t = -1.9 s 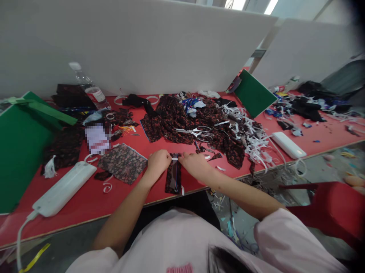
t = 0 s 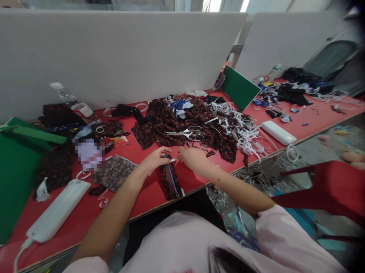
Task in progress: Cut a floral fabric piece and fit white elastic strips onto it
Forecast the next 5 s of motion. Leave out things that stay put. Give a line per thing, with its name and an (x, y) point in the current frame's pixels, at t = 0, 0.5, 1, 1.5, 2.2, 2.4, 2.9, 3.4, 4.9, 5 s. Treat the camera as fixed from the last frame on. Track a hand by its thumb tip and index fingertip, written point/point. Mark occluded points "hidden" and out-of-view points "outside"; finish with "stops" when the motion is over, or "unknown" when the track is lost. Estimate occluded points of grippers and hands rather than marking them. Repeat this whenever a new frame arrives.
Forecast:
folded dark floral fabric piece: (170, 178) (170, 179) (168, 180) (170, 171) (173, 170) (172, 173) (171, 168) (167, 170) stops
short white elastic strip: (172, 160) (171, 158) (170, 160) (162, 151) (168, 157) (167, 158) (169, 153) (165, 151) hidden hidden
left hand: (171, 162)/(172, 153) (168, 159)/(168, 154) (168, 160)/(165, 155) (166, 153)/(161, 149) (163, 158)/(168, 159) (162, 158)/(166, 164) (164, 159)/(167, 155) (165, 160)/(165, 153) (171, 166)/(169, 157) (171, 166)/(169, 157)
right hand: (180, 156)/(182, 154) (177, 155)/(179, 153) (175, 160)/(177, 160) (192, 152)/(193, 152) (173, 154)/(177, 158) (173, 155)/(175, 158) (175, 150)/(177, 153) (169, 153)/(167, 155) (174, 154)/(173, 159) (174, 154)/(173, 159)

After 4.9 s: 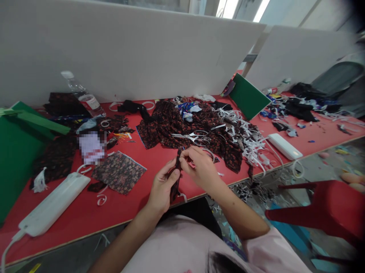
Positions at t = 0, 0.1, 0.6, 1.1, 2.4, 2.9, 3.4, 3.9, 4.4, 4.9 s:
folded dark floral fabric piece: (176, 177) (176, 177) (176, 177) (176, 177) (163, 164) stops
left hand: (179, 170)/(177, 160) (179, 171)/(177, 160) (178, 170)/(175, 160) (177, 169)/(177, 159) (165, 153)/(163, 147) (167, 155)/(165, 148) stops
right hand: (183, 159)/(182, 163) (183, 159)/(182, 163) (182, 159)/(180, 163) (182, 158)/(180, 162) (169, 146)/(166, 147) (169, 147)/(168, 150) (171, 148)/(168, 149) (172, 148)/(169, 150) stops

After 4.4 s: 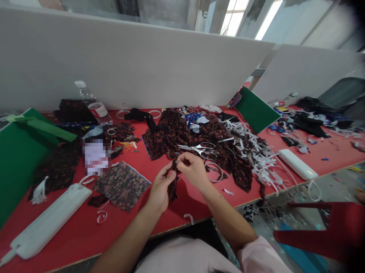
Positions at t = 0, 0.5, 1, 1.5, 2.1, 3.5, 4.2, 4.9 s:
left hand: (176, 172)/(173, 162) (176, 172)/(174, 163) (175, 173)/(173, 164) (175, 171)/(175, 163) (176, 172)/(175, 164) (169, 166)/(169, 169) (172, 170)/(174, 168) (172, 167)/(180, 165)
right hand: (180, 164)/(179, 165) (182, 163)/(180, 164) (180, 165)/(178, 168) (183, 160)/(181, 163) (181, 163)/(178, 166) (180, 166)/(178, 169) (180, 165)/(176, 167) (185, 163)/(185, 144)

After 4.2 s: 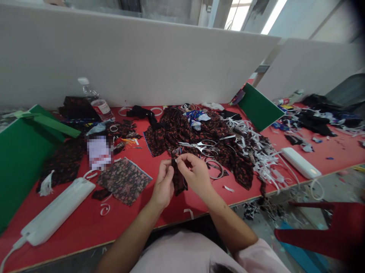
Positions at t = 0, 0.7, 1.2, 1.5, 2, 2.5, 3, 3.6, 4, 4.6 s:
folded dark floral fabric piece: (179, 177) (176, 177) (179, 183) (176, 181) (177, 163) (170, 165) (163, 166) stops
short white elastic strip: (176, 161) (179, 157) (188, 162) (192, 165) (195, 159) (189, 164) (182, 159) stops
left hand: (172, 166)/(174, 164) (173, 163)/(181, 161) (180, 168)/(181, 171) (167, 158)/(181, 165) (172, 173)/(175, 163) (183, 167)/(182, 162) (177, 165)/(177, 162) (177, 166)/(180, 164) stops
right hand: (180, 161)/(177, 163) (186, 158)/(185, 140) (183, 163)/(178, 156) (186, 159)/(184, 158) (193, 151)/(192, 150) (189, 156)/(187, 155) (186, 166)/(185, 167) stops

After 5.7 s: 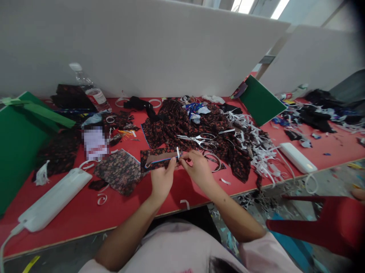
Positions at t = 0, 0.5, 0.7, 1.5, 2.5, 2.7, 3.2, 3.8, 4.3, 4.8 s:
folded dark floral fabric piece: (162, 159) (162, 159) (162, 159) (161, 159) (161, 161) (163, 163) (166, 166) (165, 163) (165, 161) (167, 164)
left hand: (175, 159)/(176, 157) (174, 159)/(176, 157) (174, 159)/(176, 157) (174, 159)/(177, 159) (175, 160)/(177, 159) (176, 162)/(176, 159) (179, 168)/(178, 162) (179, 164)/(178, 161) (179, 164)/(180, 162) (181, 171)/(182, 171)
right hand: (183, 160)/(181, 161) (183, 160)/(180, 162) (182, 160)/(180, 162) (183, 159)/(180, 162) (183, 162)/(181, 162) (182, 162)/(181, 164) (184, 164)/(185, 167) (185, 164)/(184, 165) (189, 164)/(188, 168) (217, 151)/(215, 151)

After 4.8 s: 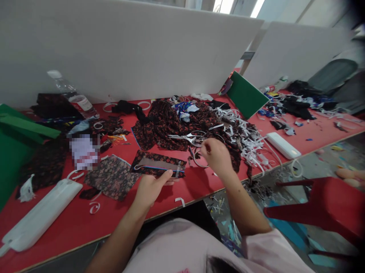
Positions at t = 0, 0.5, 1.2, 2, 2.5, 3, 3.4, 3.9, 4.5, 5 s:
folded dark floral fabric piece: (158, 165) (163, 163) (181, 182) (177, 187) (176, 192) (176, 192) (170, 188) (173, 192) (171, 190) (169, 183)
left hand: (171, 170)/(173, 170) (172, 163)/(175, 162) (171, 171)/(179, 172) (181, 175)/(184, 177) (176, 172)/(181, 174) (170, 166)/(176, 169) (166, 166)/(170, 175) (172, 167)/(176, 176) (166, 166)/(166, 180) (160, 174)/(164, 182)
right hand: (206, 147)/(205, 147) (209, 164)/(206, 161) (192, 168)/(192, 167) (178, 163)/(178, 165) (177, 167)/(176, 169) (173, 179)/(169, 166) (187, 160)/(177, 153) (185, 167)/(183, 167) (182, 173)/(180, 174) (173, 167)/(176, 167)

